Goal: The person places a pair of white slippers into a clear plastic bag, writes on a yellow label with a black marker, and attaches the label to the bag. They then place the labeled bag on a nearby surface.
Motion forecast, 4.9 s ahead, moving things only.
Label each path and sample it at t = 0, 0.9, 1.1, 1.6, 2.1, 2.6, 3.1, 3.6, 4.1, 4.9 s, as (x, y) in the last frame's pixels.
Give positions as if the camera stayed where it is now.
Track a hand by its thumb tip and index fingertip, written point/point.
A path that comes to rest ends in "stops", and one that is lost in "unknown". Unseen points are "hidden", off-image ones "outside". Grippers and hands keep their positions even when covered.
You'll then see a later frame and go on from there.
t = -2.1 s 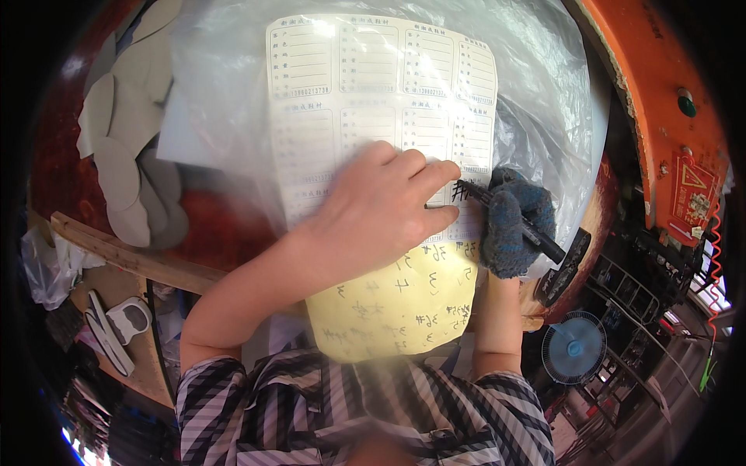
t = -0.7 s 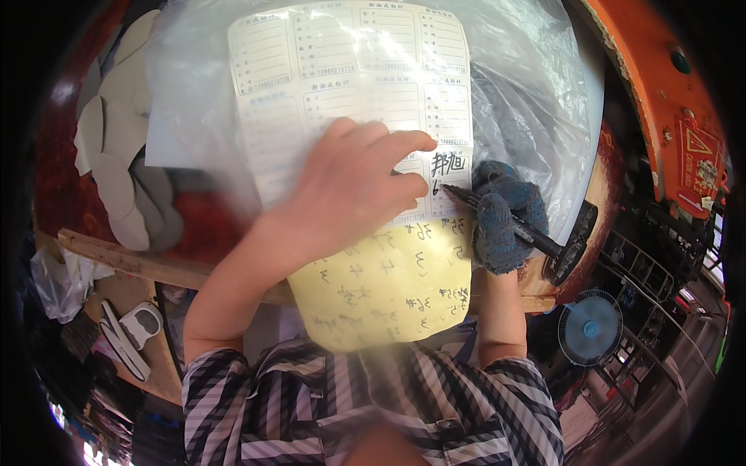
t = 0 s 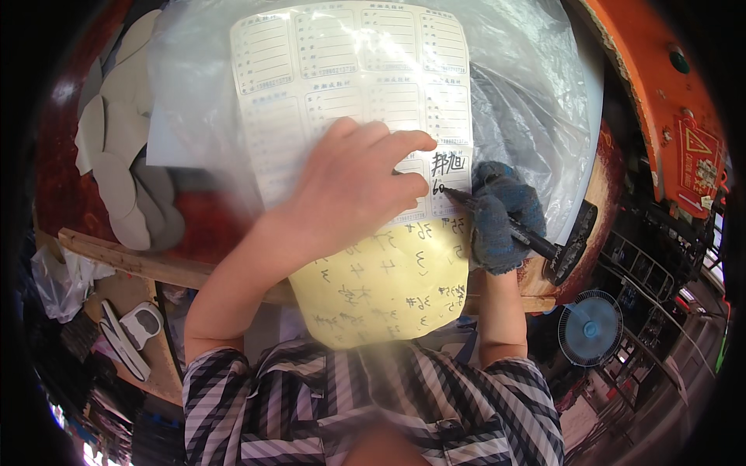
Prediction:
white and yellow label sheet: hidden (360, 172) (358, 168) (351, 158) (354, 159) (353, 159) (354, 160) (355, 159) (356, 159) hidden
black marker: (505, 225) (508, 219) (511, 223) (532, 213) (495, 210) (495, 211) (506, 213) (506, 210) (521, 208) (512, 207)
right hand: (469, 196)/(470, 200) (480, 188)/(484, 192) (485, 199)/(486, 199) (531, 204)/(521, 187) (463, 192)/(473, 184) (461, 190)/(467, 189) (484, 185)/(484, 185) (476, 182)/(478, 183) (498, 179)/(496, 181) (488, 181)/(491, 183)

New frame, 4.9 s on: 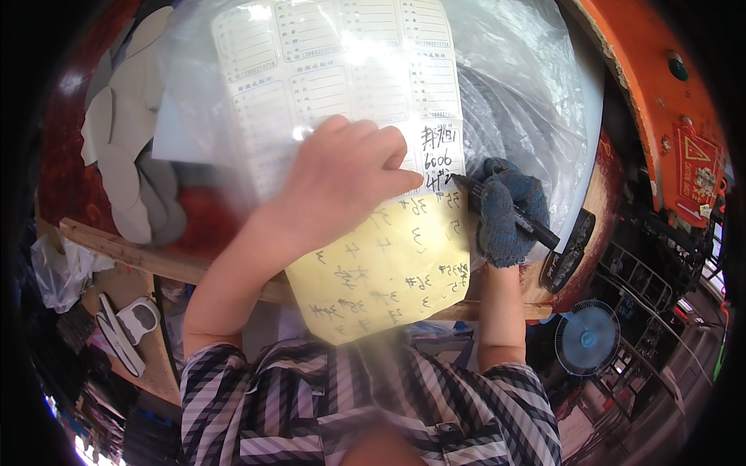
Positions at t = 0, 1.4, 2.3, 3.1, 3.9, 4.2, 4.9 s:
white and yellow label sheet: hidden hidden (355, 163) (359, 155) (383, 138) (304, 130) (285, 157)
black marker: (508, 212) (509, 211) (511, 213) (538, 194) (510, 214) (513, 218) (531, 135)
right hand: (485, 186)/(487, 189) (496, 179)/(493, 190) (494, 186)/(490, 191) (530, 172)/(523, 174) (486, 207)/(510, 183) (493, 210)/(512, 186) (535, 121)/(520, 115)

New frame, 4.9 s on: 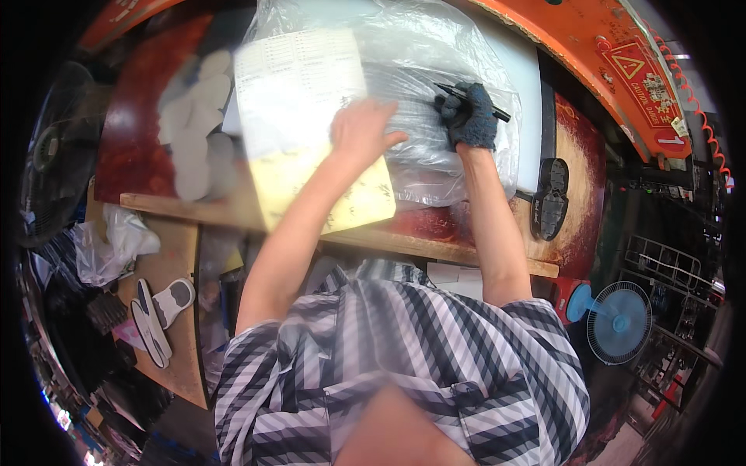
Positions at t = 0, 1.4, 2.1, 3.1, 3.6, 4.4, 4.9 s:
black marker: (472, 101) (455, 121) (464, 124) (466, 130) (466, 128) (469, 133) (471, 135)
left hand: (401, 138)/(397, 112) (401, 152)/(399, 117) (407, 147)/(401, 114) (416, 144)/(411, 121) stops
right hand: (470, 89)/(460, 90) (436, 114)/(438, 117) (451, 109)/(451, 115) (447, 118)/(450, 124) (449, 117)/(452, 125) (457, 118)/(457, 125) (457, 120)/(458, 126)

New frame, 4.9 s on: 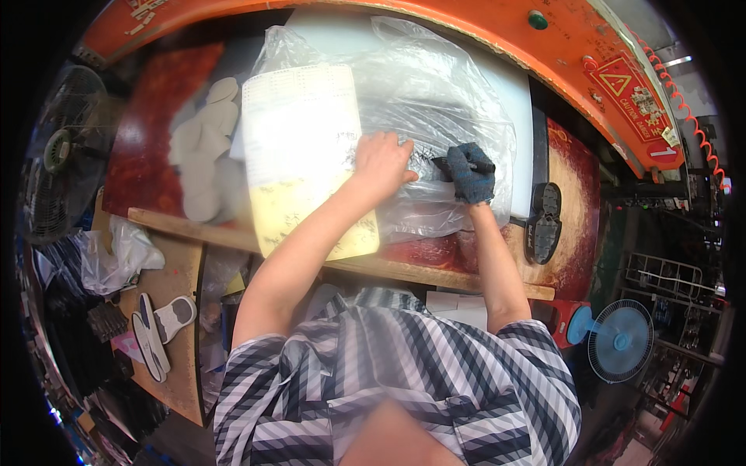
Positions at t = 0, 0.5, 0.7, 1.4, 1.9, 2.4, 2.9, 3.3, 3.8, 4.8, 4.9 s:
black marker: (464, 164) (465, 156) (471, 164) (485, 163) (418, 165) (364, 186) (202, 295) (144, 315) (162, 269) (153, 325) (154, 322)
left hand: (410, 176)/(408, 150) (411, 177)/(406, 149) (411, 177)/(405, 149) (424, 167)/(412, 138) (298, 128)/(367, 111) (337, 186)/(343, 179) (153, 307)/(165, 303) (117, 320)/(117, 314) (135, 309)/(136, 306) (153, 324)/(158, 318) (157, 325)/(162, 323)
right hand: (450, 151)/(452, 156) (454, 146)/(454, 154) (456, 148)/(456, 154) (473, 145)/(476, 153) (410, 152)/(409, 152) (388, 190)/(385, 175) (219, 264)/(223, 278) (161, 305)/(160, 300) (160, 263)/(164, 253) (176, 234)/(180, 225) (185, 212)/(190, 201)

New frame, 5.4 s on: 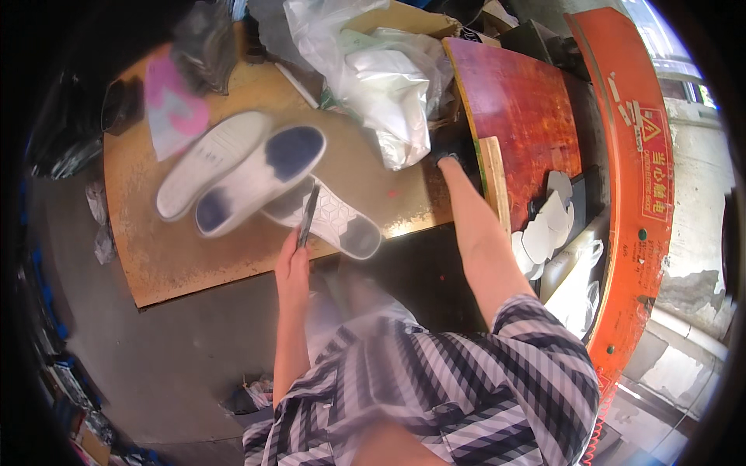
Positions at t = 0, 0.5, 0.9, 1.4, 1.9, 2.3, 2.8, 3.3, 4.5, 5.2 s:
black marker: (309, 216) (466, 166) (490, 174) (483, 168) (485, 179) (478, 178) (493, 191) (493, 199) (487, 200) (420, 139)
short wooden plank: hidden (572, 296) (610, 301) (570, 279) (570, 283) (549, 266) (557, 290) (552, 291) (563, 284) (505, 262)
left hand: (306, 243)/(306, 226) (436, 180)/(438, 162) (478, 167)/(467, 164) (480, 163)/(465, 163) (481, 165)/(468, 179) (481, 170)/(467, 181) (482, 190)/(497, 184) (479, 199)/(485, 194) (475, 198)/(464, 191) (408, 148)/(405, 152)
right hand: (433, 134)/(438, 137) (487, 297)/(477, 290) (514, 289)/(510, 259) (492, 270)/(490, 243) (481, 275)/(482, 256) (469, 263)/(467, 253) (484, 278)/(476, 261) (488, 276)/(473, 265) (486, 276)/(467, 270) (446, 257)/(431, 252)

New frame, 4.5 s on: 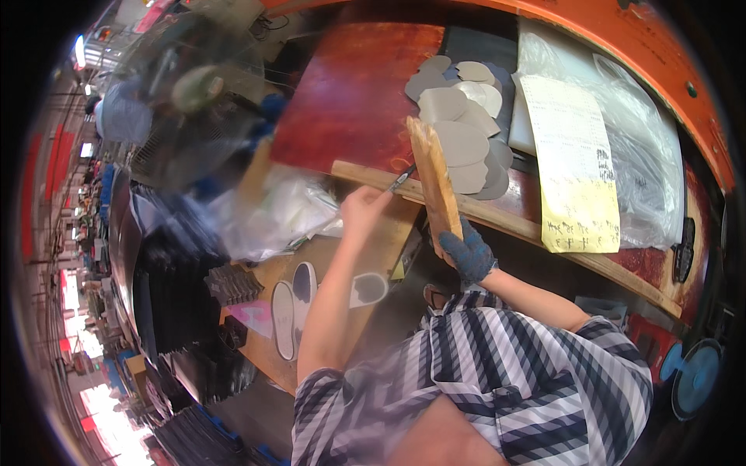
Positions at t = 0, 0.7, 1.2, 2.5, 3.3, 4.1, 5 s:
white and yellow label sheet: (571, 163) (571, 163) (571, 163) (571, 163) (405, 198) (384, 208) (320, 309)
black marker: (400, 179) (332, 211) (336, 181) hidden hidden hidden hidden
short wooden plank: (436, 190) (429, 219) (409, 206) (313, 257) stops
left hand: (387, 194)/(380, 199) (331, 224)/(338, 224) (339, 198)/(335, 195) (442, 255)/(448, 254) (368, 203)/(343, 189) (332, 245)/(319, 238) (331, 361)/(327, 350)
right hand: (439, 233)/(434, 239) (424, 243)/(424, 245) (405, 243)/(407, 229) (524, 226)/(522, 217) (449, 241)/(446, 224) (436, 236)/(435, 228) (329, 331)/(333, 333)

